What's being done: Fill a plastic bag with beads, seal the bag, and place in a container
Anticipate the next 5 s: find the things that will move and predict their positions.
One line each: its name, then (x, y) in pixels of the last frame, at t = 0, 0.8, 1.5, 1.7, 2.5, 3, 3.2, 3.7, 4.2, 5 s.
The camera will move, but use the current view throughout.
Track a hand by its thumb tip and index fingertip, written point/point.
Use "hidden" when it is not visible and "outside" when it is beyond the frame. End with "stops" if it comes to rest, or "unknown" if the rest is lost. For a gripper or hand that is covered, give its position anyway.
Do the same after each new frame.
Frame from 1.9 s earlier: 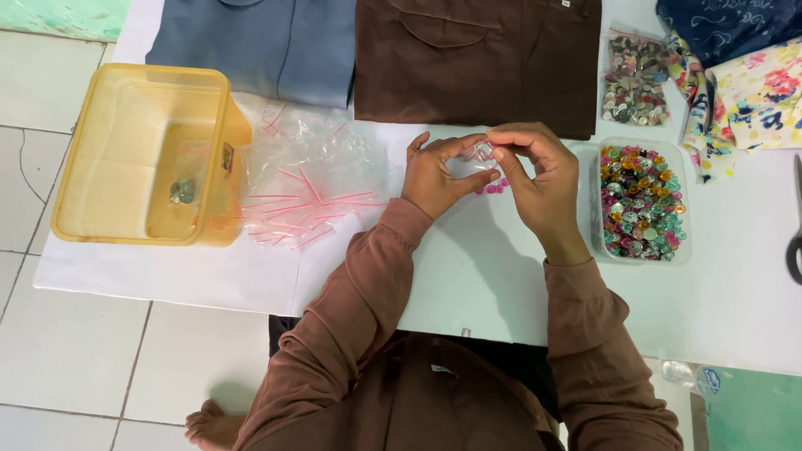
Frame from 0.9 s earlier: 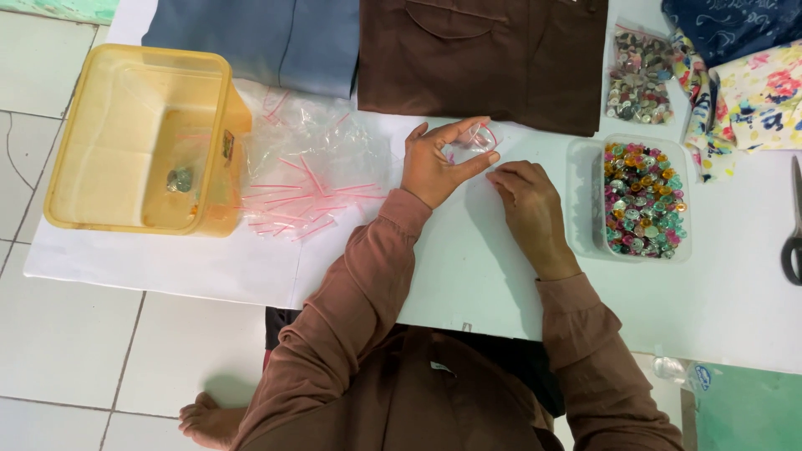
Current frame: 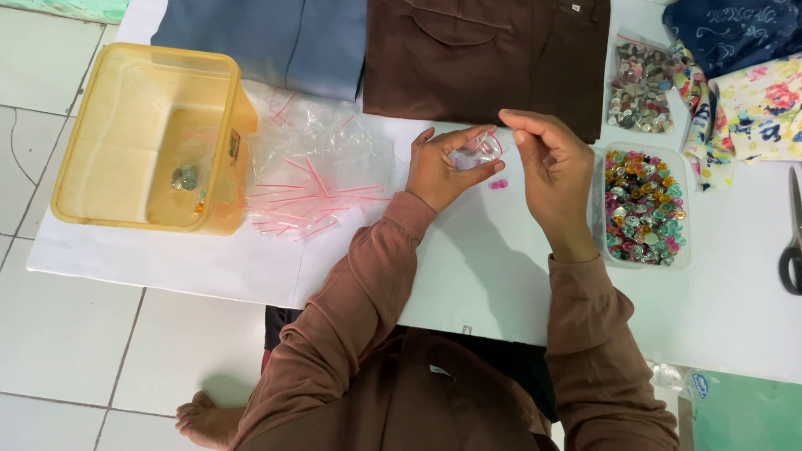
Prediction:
small clear zip bag: (476, 149) (479, 152) (485, 161) (488, 159) (495, 164) (497, 165) (498, 164) (497, 165) (508, 153) (493, 133)
pink beads: (499, 184) (485, 187) (472, 190) (476, 186) (488, 179) (490, 180) (491, 181) (489, 182) (500, 175) (498, 160)
left hand: (503, 173)/(493, 130) (504, 174)/(496, 132) (487, 143)/(509, 144) (493, 144)/(501, 139) (500, 156)/(498, 151) (500, 156)/(499, 152) (503, 154)/(502, 144) (498, 152)/(496, 153) (501, 155)/(499, 129) (482, 140)/(492, 129)
right hand: (518, 128)/(505, 119) (531, 139)/(528, 133) (502, 161)/(519, 137) (500, 159)/(518, 137) (510, 152)/(509, 152) (509, 153)/(508, 155) (512, 151)/(512, 153) (513, 152)/(512, 152) (531, 146)/(528, 148) (538, 145)/(535, 134)

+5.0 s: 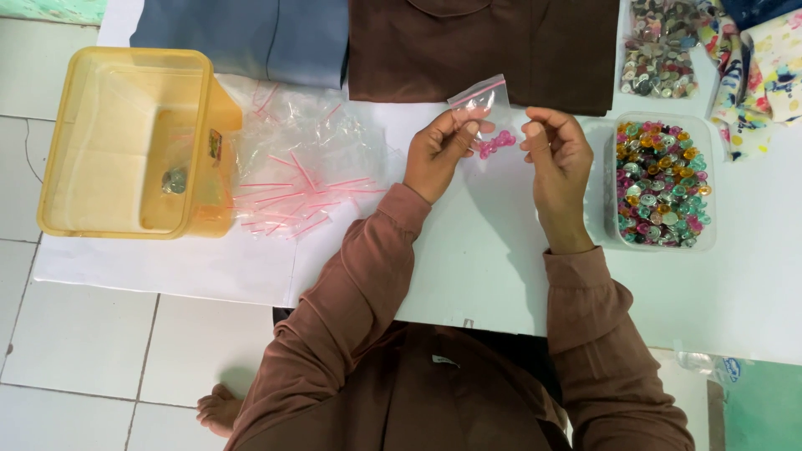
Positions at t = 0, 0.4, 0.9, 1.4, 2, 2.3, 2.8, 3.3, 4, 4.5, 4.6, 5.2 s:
small clear zip bag: (486, 115) (488, 104) (515, 126) (492, 147) (490, 156) (487, 156) (490, 153) (487, 134) (466, 123) (482, 153) (492, 142) (487, 122)
pink beads: (495, 143) (498, 136) (508, 152) (486, 167) (487, 174) (482, 174) (485, 170) (491, 123) (466, 122) (482, 154) (490, 150) (476, 129)
left hand: (474, 124)/(485, 111) (491, 149)/(485, 119) (503, 154)/(499, 134) (490, 129)/(492, 129) (500, 145)/(494, 139) (496, 143)/(490, 141) (487, 125)/(488, 131) (456, 104)/(478, 96) (460, 106)/(469, 91) (488, 124)/(497, 108) (491, 126)/(487, 96) (471, 127)/(460, 86)
right hand: (535, 125)/(532, 113) (512, 133)/(516, 120) (516, 129)/(509, 127) (513, 134)/(507, 135) (506, 137)/(502, 146) (503, 138)/(500, 146) (516, 132)/(511, 145) (511, 140)/(506, 137) (486, 153)/(495, 145) (495, 143)/(489, 139) (508, 136)/(504, 133) (521, 136)/(520, 109)

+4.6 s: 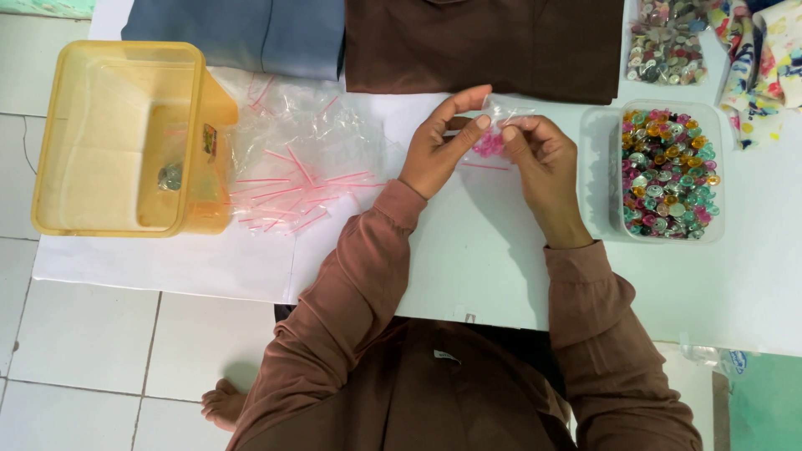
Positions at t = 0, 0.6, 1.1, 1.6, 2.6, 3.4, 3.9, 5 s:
small clear zip bag: (491, 134) (486, 113) (498, 130) (495, 136) (487, 142) (488, 146) (487, 144) (505, 98)
pink beads: (489, 143) (475, 121) (491, 135) (480, 157) (480, 163) (481, 163) (480, 161) (486, 129)
left hand: (489, 118)/(486, 87) (470, 120)/(458, 77) (492, 149)/(484, 103) (494, 132)/(495, 121) (488, 119)/(489, 116) (489, 122)/(486, 124) (481, 110)/(484, 121) (495, 136)/(489, 104)
right hand: (507, 128)/(503, 125) (521, 128)/(520, 100) (518, 124)/(520, 106) (526, 119)/(514, 118) (514, 123)/(503, 129) (510, 126)/(505, 134) (509, 128)/(502, 130) (504, 130)/(501, 122)

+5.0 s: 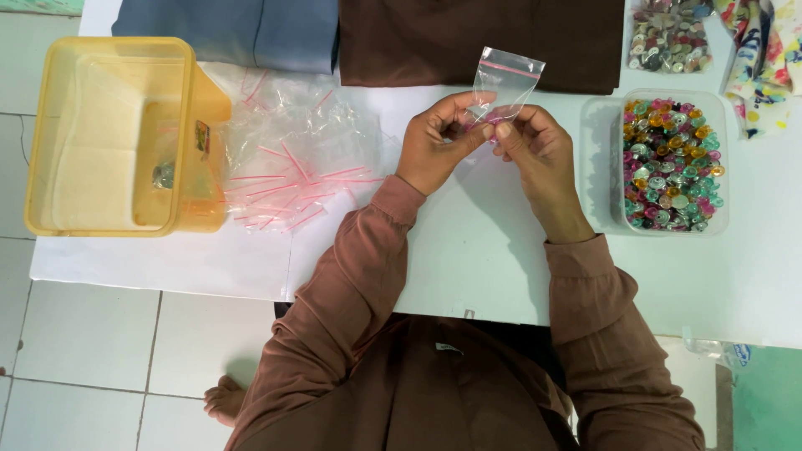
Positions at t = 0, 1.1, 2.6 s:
small clear zip bag: (503, 90) (519, 80) (479, 80)
pink beads: (484, 123) (505, 115) (469, 109)
left hand: (493, 130)/(486, 97) (488, 119)/(483, 97) (455, 111)/(446, 113)
right hand: (502, 123)/(499, 115) (519, 113)/(513, 106) (483, 97)/(480, 98)

